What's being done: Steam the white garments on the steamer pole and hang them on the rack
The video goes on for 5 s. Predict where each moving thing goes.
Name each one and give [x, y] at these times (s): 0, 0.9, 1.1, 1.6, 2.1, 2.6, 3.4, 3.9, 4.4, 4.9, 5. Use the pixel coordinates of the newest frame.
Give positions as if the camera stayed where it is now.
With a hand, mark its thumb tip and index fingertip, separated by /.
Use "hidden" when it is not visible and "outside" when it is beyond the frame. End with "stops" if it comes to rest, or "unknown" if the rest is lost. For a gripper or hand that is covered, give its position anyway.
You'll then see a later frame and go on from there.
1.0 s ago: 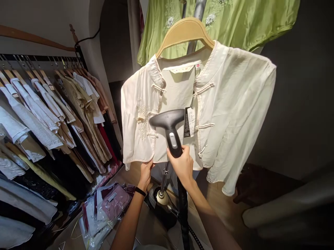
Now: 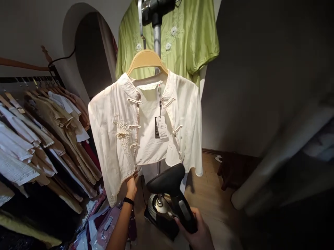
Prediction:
black garment steamer nozzle: [173, 190] [210, 125] [186, 113] [171, 150] [171, 152] [173, 165] [183, 145] [192, 147] [184, 118] [188, 145] [192, 153]
white embroidered blouse on wooden hanger: [148, 128] [138, 127] [135, 127] [137, 126] [137, 125] [138, 125] [142, 125] [140, 123] [149, 128] [144, 125] [143, 124]
right hand: [177, 215]/[185, 213] [212, 151]/[219, 150] [191, 140]/[198, 137] [180, 170]/[184, 166] [178, 174]/[183, 171] [183, 186]/[186, 182] [192, 167]/[195, 162] [202, 171]/[206, 165] [191, 143]/[196, 138] [197, 165]/[201, 161] [202, 172]/[205, 169]

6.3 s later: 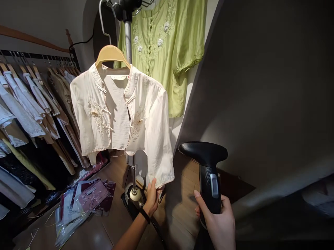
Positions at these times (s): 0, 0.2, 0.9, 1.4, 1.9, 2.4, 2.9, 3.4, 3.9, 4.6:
black garment steamer nozzle: [207, 170] [192, 163] [147, 206] [121, 157] [144, 248] outside [132, 211] [115, 155] [138, 234] [127, 182]
white embroidered blouse on wooden hanger: [124, 114] [122, 114] [123, 119] [117, 121] [117, 121] [119, 118] [116, 120] [117, 115] [118, 116] [120, 117]
left hand: [156, 177]/[159, 177] [154, 198]/[156, 195] outside outside outside outside outside outside outside outside
right hand: [195, 189]/[207, 198] [179, 191]/[197, 194] outside [118, 200]/[139, 193] outside outside outside [114, 199]/[133, 190] outside [124, 224]/[139, 221]

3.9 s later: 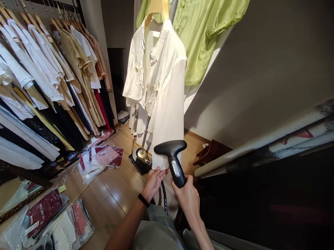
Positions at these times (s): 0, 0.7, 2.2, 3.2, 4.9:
black garment steamer nozzle: [173, 158] [170, 126] [185, 102] [199, 117] [212, 116]
left hand: [161, 166]/[161, 168] [164, 171]/[164, 173] [174, 171]/[173, 168] [164, 141]/[169, 140] unknown
right hand: [174, 178]/[181, 179] [171, 147]/[180, 146] [182, 129]/[197, 127] [186, 133]/[186, 131] [198, 131]/[208, 134]

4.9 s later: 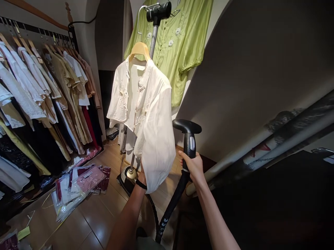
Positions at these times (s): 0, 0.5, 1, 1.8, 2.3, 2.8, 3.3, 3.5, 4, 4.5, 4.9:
black garment steamer nozzle: [189, 136] [161, 126] [166, 133] [167, 157] [162, 160] [158, 142] [164, 127] [162, 125] [159, 149] [156, 153] [161, 158]
white embroidered blouse on wooden hanger: hidden hidden [145, 108] [141, 104] [143, 101] [143, 102] [144, 103] [143, 102] [140, 102] [142, 102] [142, 101]
right hand: [178, 151]/[188, 153] [160, 152]/[171, 147] [165, 154]/[174, 151] [169, 178]/[175, 176] [178, 185]/[177, 175] [176, 162]/[175, 153] [180, 146]/[185, 142] [179, 144]/[183, 139] [179, 166]/[178, 159] [176, 171]/[175, 163] [184, 178]/[180, 168]

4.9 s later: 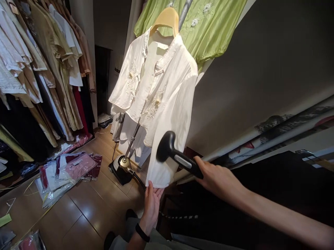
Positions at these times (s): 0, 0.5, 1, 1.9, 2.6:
black garment steamer nozzle: [173, 152] [178, 148] [177, 133] [185, 111] [167, 155]
white embroidered blouse on wooden hanger: [155, 87] [155, 86] [154, 88] [154, 93] [148, 91]
left hand: [150, 180]/[155, 177] [146, 179]/[150, 174] [149, 180]/[153, 178] [150, 180]/[154, 179] [147, 167]/[149, 170]
right hand: [199, 174]/[195, 163] [204, 170]/[201, 160] [199, 156]/[201, 147] [199, 138]/[203, 132] [176, 173]/[176, 170]

